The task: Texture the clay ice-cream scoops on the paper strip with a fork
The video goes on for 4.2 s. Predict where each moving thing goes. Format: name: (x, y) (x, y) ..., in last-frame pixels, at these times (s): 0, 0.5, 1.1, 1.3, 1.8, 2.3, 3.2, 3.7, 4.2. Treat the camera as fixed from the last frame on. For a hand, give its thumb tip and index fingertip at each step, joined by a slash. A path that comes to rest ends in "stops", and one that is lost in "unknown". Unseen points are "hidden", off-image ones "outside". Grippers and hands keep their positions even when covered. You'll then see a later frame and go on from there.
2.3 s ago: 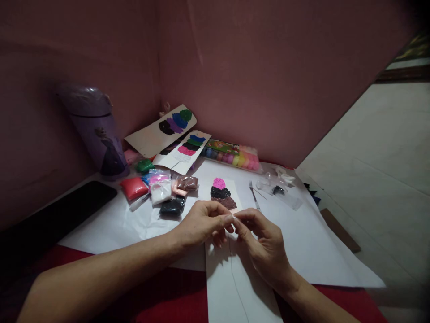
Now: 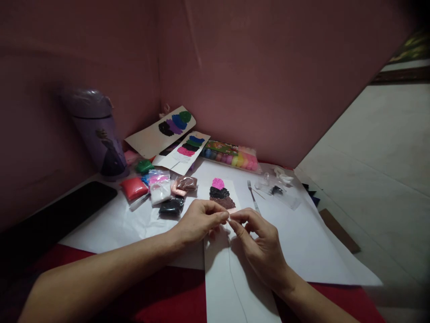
small piece of white clay: (228, 218) (230, 218) (230, 218) (228, 216) (230, 218) (227, 209) (231, 216) stops
left hand: (233, 215)/(230, 221) (235, 221)/(233, 227) (237, 217)/(234, 216) (237, 216)/(231, 216) (235, 217)/(229, 220) (225, 202)/(222, 203) (239, 217)/(230, 219) stops
right hand: (232, 222)/(229, 223) (234, 220)/(231, 222) (234, 220)/(232, 220) (229, 227)/(229, 218) (231, 225)/(227, 221) (237, 216)/(236, 216) (231, 222)/(232, 215) stops

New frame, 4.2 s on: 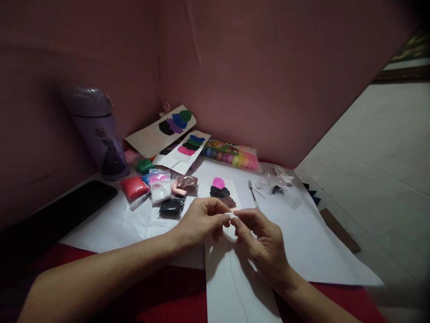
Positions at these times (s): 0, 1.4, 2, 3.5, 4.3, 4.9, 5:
left hand: (240, 215)/(232, 219) (236, 216)/(226, 214) (240, 218)/(237, 221) (240, 219)/(226, 214) (238, 209)/(232, 218) (232, 210)/(229, 211) (235, 214)/(229, 212)
right hand: (234, 222)/(232, 218) (232, 222)/(229, 220) (232, 221)/(231, 216) (228, 227)/(226, 225) (233, 221)/(230, 220) (232, 218)/(235, 214) (231, 222)/(232, 215)

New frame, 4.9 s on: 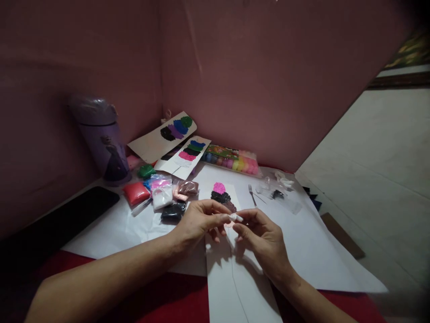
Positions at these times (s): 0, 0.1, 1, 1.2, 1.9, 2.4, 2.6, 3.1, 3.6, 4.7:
left hand: (234, 215)/(230, 216) (236, 220)/(231, 217) (238, 216)/(233, 212) (245, 219)/(239, 223) (246, 218)/(239, 219) (239, 214)/(232, 218) (242, 215)/(236, 217) (246, 218)/(241, 222) stops
right hand: (233, 223)/(237, 219) (233, 227)/(234, 221) (240, 217)/(239, 219) (239, 225)/(235, 221) (243, 215)/(241, 216) (246, 220)/(242, 217) (244, 218)/(241, 220) (237, 221)/(237, 215) stops

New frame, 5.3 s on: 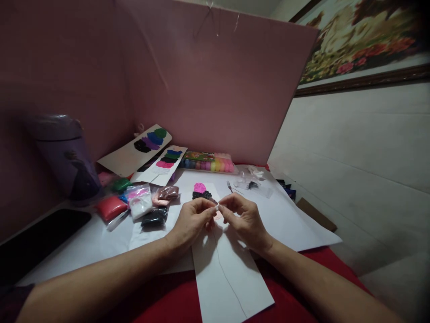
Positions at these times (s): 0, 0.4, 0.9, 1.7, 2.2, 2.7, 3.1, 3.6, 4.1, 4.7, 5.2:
left hand: (221, 207)/(216, 211) (219, 205)/(215, 204) (220, 204)/(215, 214) (214, 202)/(210, 205) (220, 205)/(215, 212) (219, 208)/(215, 209) (216, 203)/(212, 207) (221, 207)/(218, 210) (218, 205)/(216, 211) (214, 204)/(213, 205) (220, 207)/(214, 214)
right hand: (219, 206)/(219, 208) (218, 204)/(215, 204) (214, 213)/(214, 211) (220, 200)/(223, 201) (216, 212)/(215, 204) (215, 211)/(216, 212) (221, 201)/(224, 203) (217, 208)/(214, 205) (215, 212)/(215, 211) (222, 198)/(224, 200) (215, 212)/(214, 206)

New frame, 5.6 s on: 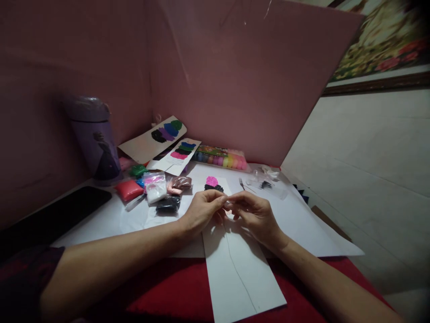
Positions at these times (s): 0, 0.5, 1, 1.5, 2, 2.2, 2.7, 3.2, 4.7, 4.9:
small piece of white clay: (226, 200) (229, 201) (233, 195) (229, 200) stops
right hand: (229, 204)/(229, 203) (230, 201)/(229, 201) (238, 191)/(242, 191) (233, 198)/(231, 198) (230, 200)/(230, 201) (231, 200)/(230, 199) (236, 193)/(239, 196) (235, 197)/(231, 199) stops

